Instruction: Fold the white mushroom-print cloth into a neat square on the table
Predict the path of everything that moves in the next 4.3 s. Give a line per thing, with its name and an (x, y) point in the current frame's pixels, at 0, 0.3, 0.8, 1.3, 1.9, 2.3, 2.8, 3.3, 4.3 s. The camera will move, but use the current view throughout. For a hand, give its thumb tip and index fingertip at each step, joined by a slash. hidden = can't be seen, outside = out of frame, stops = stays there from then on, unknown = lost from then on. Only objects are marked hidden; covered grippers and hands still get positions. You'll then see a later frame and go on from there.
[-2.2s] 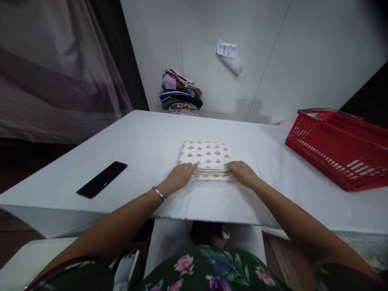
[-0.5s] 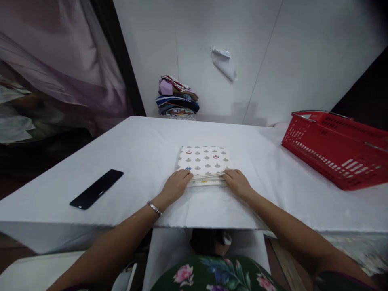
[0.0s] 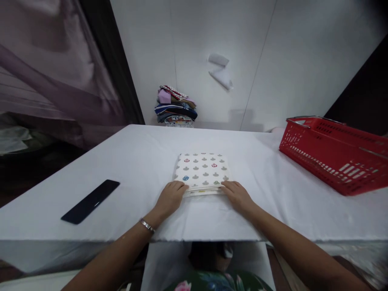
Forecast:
left hand: (179, 192)/(189, 189) (188, 175)/(190, 172) (197, 184)/(196, 172) (197, 184)/(197, 173) (197, 169)/(192, 161) stops
right hand: (228, 191)/(220, 188) (226, 195)/(217, 189) (209, 174)/(205, 168) (211, 167)/(217, 160) (227, 158)/(225, 157) (222, 157)/(225, 160) (226, 156)/(226, 158) (224, 152)/(225, 158) (227, 166)/(230, 165)

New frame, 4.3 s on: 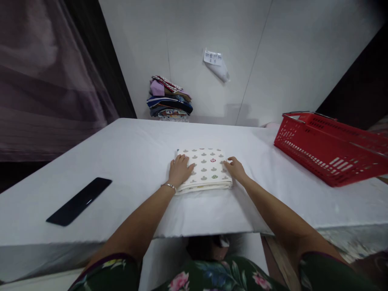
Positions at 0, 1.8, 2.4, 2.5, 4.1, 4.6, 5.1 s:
left hand: (193, 164)/(190, 159) (195, 163)/(190, 155) (185, 150)/(180, 153) (185, 149)/(182, 153) unknown
right hand: (225, 161)/(227, 160) (208, 159)/(213, 152) (208, 159)/(213, 152) (208, 159)/(213, 152) (208, 156)/(213, 151) (181, 193)/(178, 178) (181, 190)/(178, 184)

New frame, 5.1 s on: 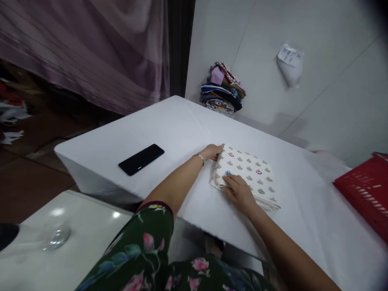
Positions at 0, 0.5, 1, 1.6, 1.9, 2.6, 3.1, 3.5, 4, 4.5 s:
left hand: (225, 148)/(221, 151) (216, 175)/(214, 170) (219, 186)/(216, 178) (217, 182)/(219, 178) (213, 183)/(216, 180) (219, 183)/(222, 180) (222, 184)/(223, 181) (220, 183)/(223, 182) (234, 175)/(233, 177) (235, 174)/(231, 162)
right hand: (224, 187)/(221, 179) (222, 184)/(220, 180) (224, 191)/(220, 180) (231, 185)/(228, 182) (229, 187)/(226, 184) (229, 185)/(228, 185) (257, 197)/(251, 195) (266, 201)/(259, 200) (263, 201)/(258, 198) (259, 177)/(254, 174)

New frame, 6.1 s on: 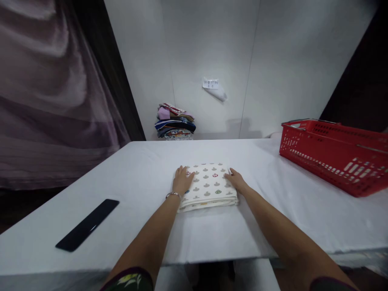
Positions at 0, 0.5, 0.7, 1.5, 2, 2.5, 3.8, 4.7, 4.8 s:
white mushroom-print cloth: (207, 184) (204, 185) (204, 182) stops
left hand: (193, 173)/(187, 167) (188, 177)/(181, 182) (186, 170)/(181, 173) (181, 181)/(169, 180) (222, 197)/(221, 193) (220, 192)/(219, 195) (198, 193)/(198, 195) (188, 195)/(191, 192) (190, 195)/(193, 192)
right hand: (225, 172)/(228, 167) (229, 179)/(234, 171) (228, 180)/(233, 172) (228, 181)/(230, 175) (228, 186)/(232, 189) (227, 187)/(231, 191) (225, 195)/(230, 197) (220, 194)/(219, 193) (220, 195)/(217, 194)

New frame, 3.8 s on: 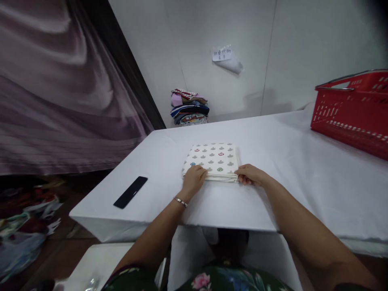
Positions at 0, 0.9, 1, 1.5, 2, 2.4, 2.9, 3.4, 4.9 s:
left hand: (206, 172)/(207, 174) (198, 174)/(201, 171) (200, 174)/(203, 171) (201, 172)/(203, 173) (202, 173)/(204, 172) (201, 171)/(204, 172) (198, 174)/(203, 176) (203, 176)/(205, 173) (205, 172)/(204, 175)
right hand: (234, 174)/(239, 177) (227, 173)/(226, 173) (227, 174)/(225, 173) (227, 174)/(226, 177) (227, 175)/(225, 176) (226, 173)/(225, 174) (231, 173)/(225, 177) (225, 176)/(224, 176) (224, 173)/(223, 173)

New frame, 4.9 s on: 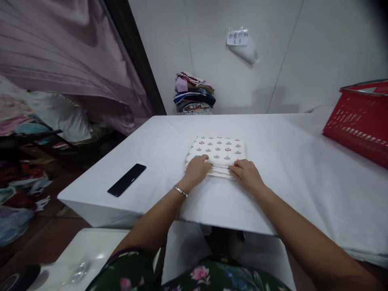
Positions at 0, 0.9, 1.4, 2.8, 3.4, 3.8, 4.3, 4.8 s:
left hand: (209, 167)/(208, 170) (207, 165)/(209, 167) (207, 164)/(209, 166) (216, 168)/(218, 168) (215, 169)/(219, 171) (216, 168)/(217, 169) (214, 165)/(216, 168) (212, 169)/(216, 173)

